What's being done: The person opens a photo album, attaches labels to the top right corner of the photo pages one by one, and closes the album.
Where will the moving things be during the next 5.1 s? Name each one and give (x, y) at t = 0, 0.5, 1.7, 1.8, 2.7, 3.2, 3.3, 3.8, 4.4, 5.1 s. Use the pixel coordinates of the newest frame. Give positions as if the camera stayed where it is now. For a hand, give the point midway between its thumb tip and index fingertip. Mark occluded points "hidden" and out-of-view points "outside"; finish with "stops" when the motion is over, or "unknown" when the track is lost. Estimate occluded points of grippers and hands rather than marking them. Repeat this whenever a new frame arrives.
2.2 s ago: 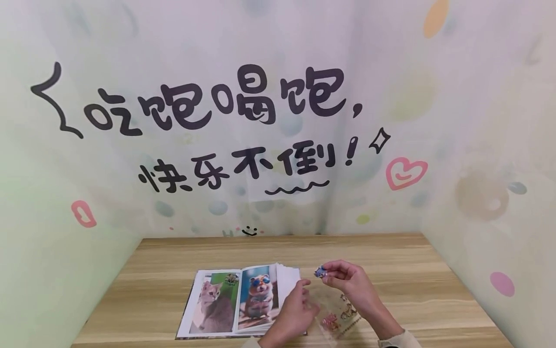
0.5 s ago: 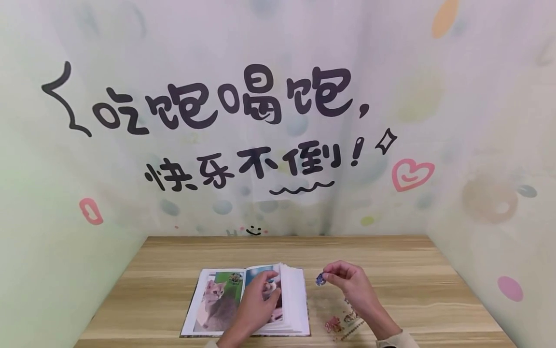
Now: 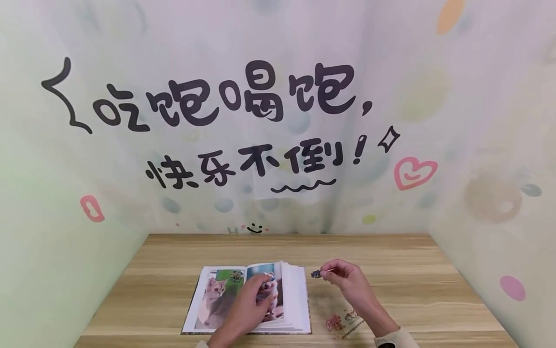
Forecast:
small blue sticker: (316, 275) (310, 275) (290, 270) (289, 270) (278, 269) stops
left hand: (271, 286) (279, 298) unknown
right hand: (320, 272) (314, 272) (293, 266) (291, 265) (279, 267) (278, 268) (278, 268) (277, 269) (278, 268) (280, 266)

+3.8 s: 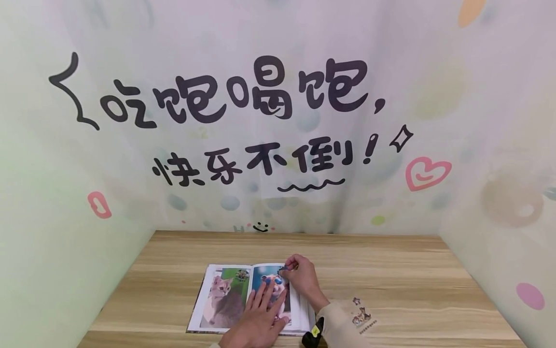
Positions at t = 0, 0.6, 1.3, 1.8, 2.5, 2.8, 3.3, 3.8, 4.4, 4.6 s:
right hand: (283, 270) (284, 268) (286, 267) (289, 266) (292, 273) (293, 282) stops

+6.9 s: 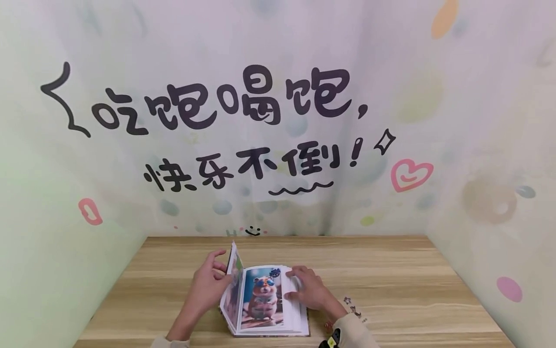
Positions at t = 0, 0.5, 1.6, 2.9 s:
photo album: (262, 297) (270, 299) (273, 300) (275, 300)
left hand: (229, 263) (250, 262) (279, 273) (281, 298)

